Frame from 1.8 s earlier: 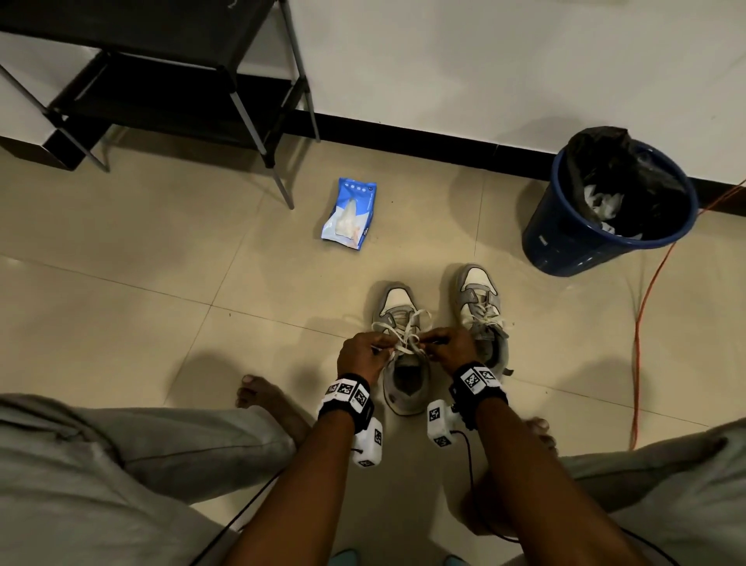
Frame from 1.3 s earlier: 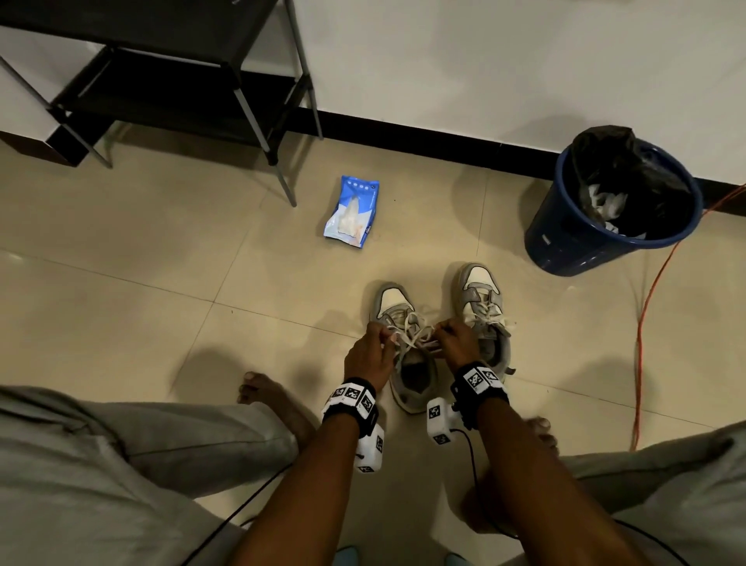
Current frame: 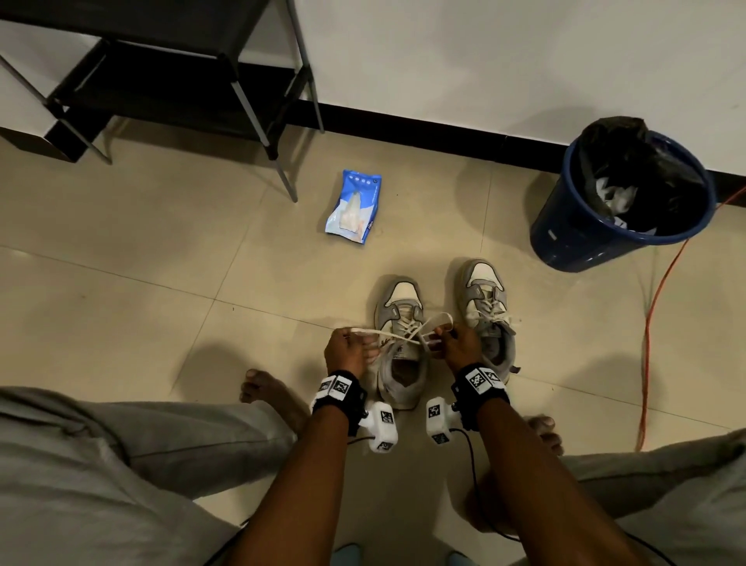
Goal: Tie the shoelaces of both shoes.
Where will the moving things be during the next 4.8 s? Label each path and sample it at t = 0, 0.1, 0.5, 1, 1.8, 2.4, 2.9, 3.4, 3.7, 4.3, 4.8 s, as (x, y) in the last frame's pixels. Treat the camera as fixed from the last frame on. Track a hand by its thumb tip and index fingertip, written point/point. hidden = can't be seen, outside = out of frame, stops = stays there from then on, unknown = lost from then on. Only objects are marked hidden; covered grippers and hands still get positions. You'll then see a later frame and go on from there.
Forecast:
left hand: (361, 333)/(368, 339) (358, 332)/(365, 336) (385, 333)/(387, 334) (385, 327)/(384, 332) (392, 350)/(386, 351) (331, 332)/(329, 337) (394, 341)/(387, 345) (391, 341)/(385, 344) (386, 352)/(383, 354) (375, 350)/(377, 353) (415, 349)/(406, 354)
right hand: (437, 333)/(432, 333) (442, 329)/(437, 331) (422, 334)/(420, 333) (427, 333)/(426, 334) (416, 346)/(423, 351) (487, 331)/(485, 334) (417, 341)/(420, 351) (429, 333)/(437, 352) (421, 346)/(422, 368) (434, 349)/(430, 352) (409, 322)/(405, 318)

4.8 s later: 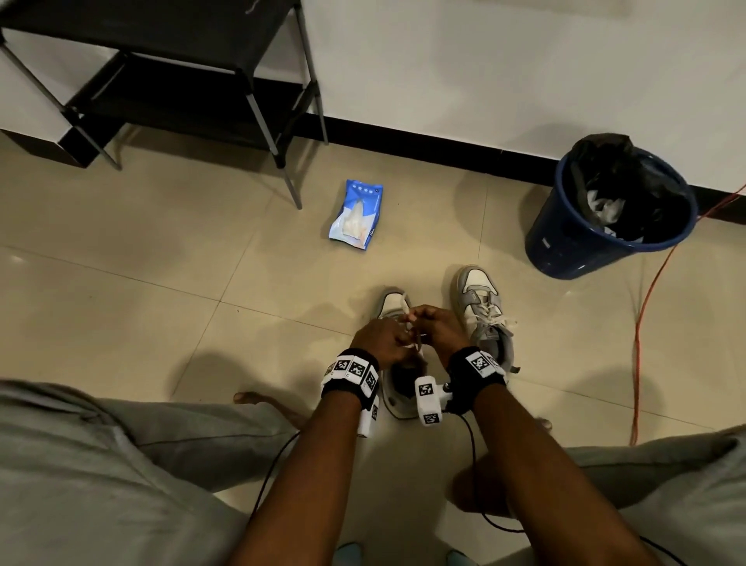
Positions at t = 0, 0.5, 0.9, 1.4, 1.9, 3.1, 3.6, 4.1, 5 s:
grey and white sneaker: (402, 355) (403, 352) (404, 350) (396, 344) (396, 335) (398, 336) (398, 347) stops
left hand: (416, 348)/(408, 353) (398, 323)/(382, 331) (398, 334)/(392, 337) (349, 335)/(354, 344) (386, 336)/(382, 332) (393, 329)/(387, 331) (384, 337)/(380, 335) (399, 338)/(400, 345) (387, 335)/(389, 342)
right hand: (410, 322)/(407, 318) (410, 337)/(408, 337) (411, 342)/(405, 334) (455, 343)/(453, 336) (413, 339)/(419, 343) (408, 339)/(410, 336) (416, 341)/(415, 336) (397, 319)/(399, 319) (396, 332)/(394, 330)

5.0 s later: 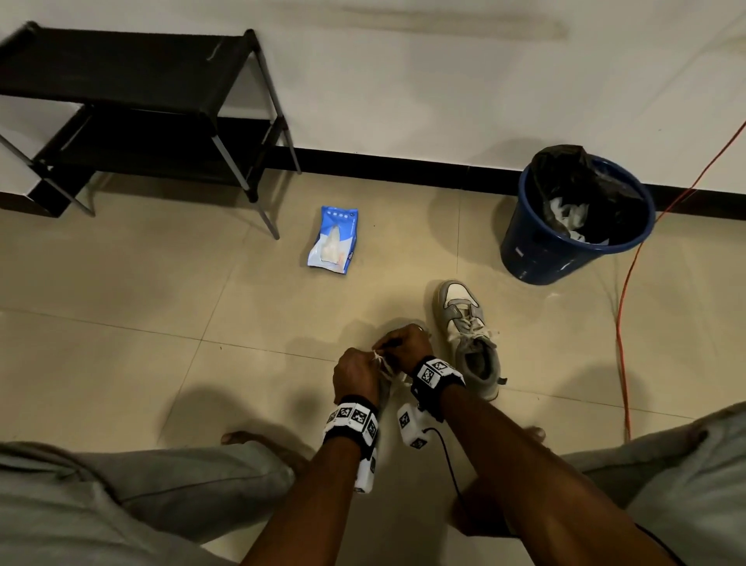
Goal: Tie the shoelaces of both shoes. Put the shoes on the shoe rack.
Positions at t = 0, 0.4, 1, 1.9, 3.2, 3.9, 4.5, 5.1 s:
grey and white sneaker: (387, 370) (384, 369) (390, 365) (377, 359) (377, 354) (373, 349) (393, 329) (390, 297)
grey and white sneaker: (469, 336) (469, 336) (469, 336) (469, 336) (469, 336) (465, 328) (439, 329) (440, 279)
left hand: (371, 360)/(374, 367) (375, 361)/(375, 367) (381, 369)/(381, 373) (377, 355)/(382, 356) (353, 355)/(355, 361) (399, 367)/(388, 366) (412, 375)/(402, 367) (403, 332)/(398, 319)
right hand: (381, 355)/(379, 353) (387, 356)/(381, 354) (384, 371)/(390, 354) (385, 357)/(386, 353) (403, 339)/(410, 339) (452, 344)/(457, 332) (432, 370)/(438, 364) (442, 339)/(441, 324)

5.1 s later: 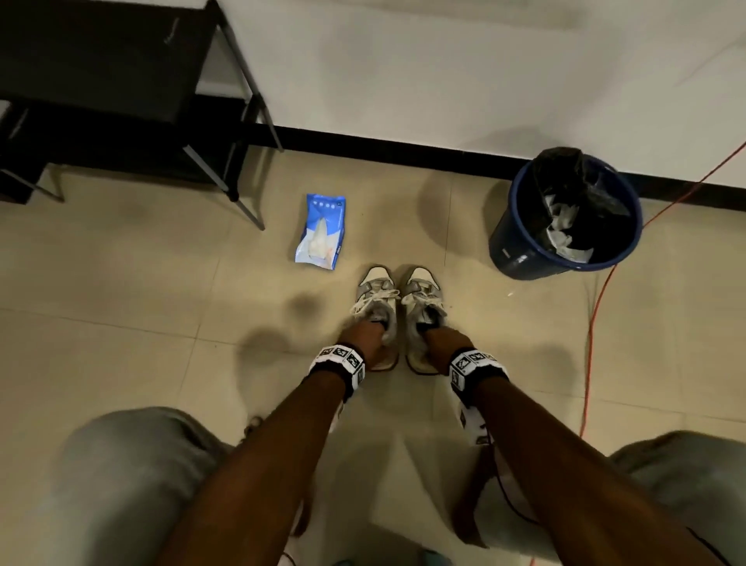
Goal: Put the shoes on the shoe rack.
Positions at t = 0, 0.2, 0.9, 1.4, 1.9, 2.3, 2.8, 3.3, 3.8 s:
grey and white sneaker: (377, 313) (367, 297) hidden hidden hidden outside outside outside outside
grey and white sneaker: (423, 314) (425, 296) outside hidden hidden outside outside (20, 6) (9, 2)
left hand: (388, 350)/(384, 332) (381, 334)/(376, 319) unknown

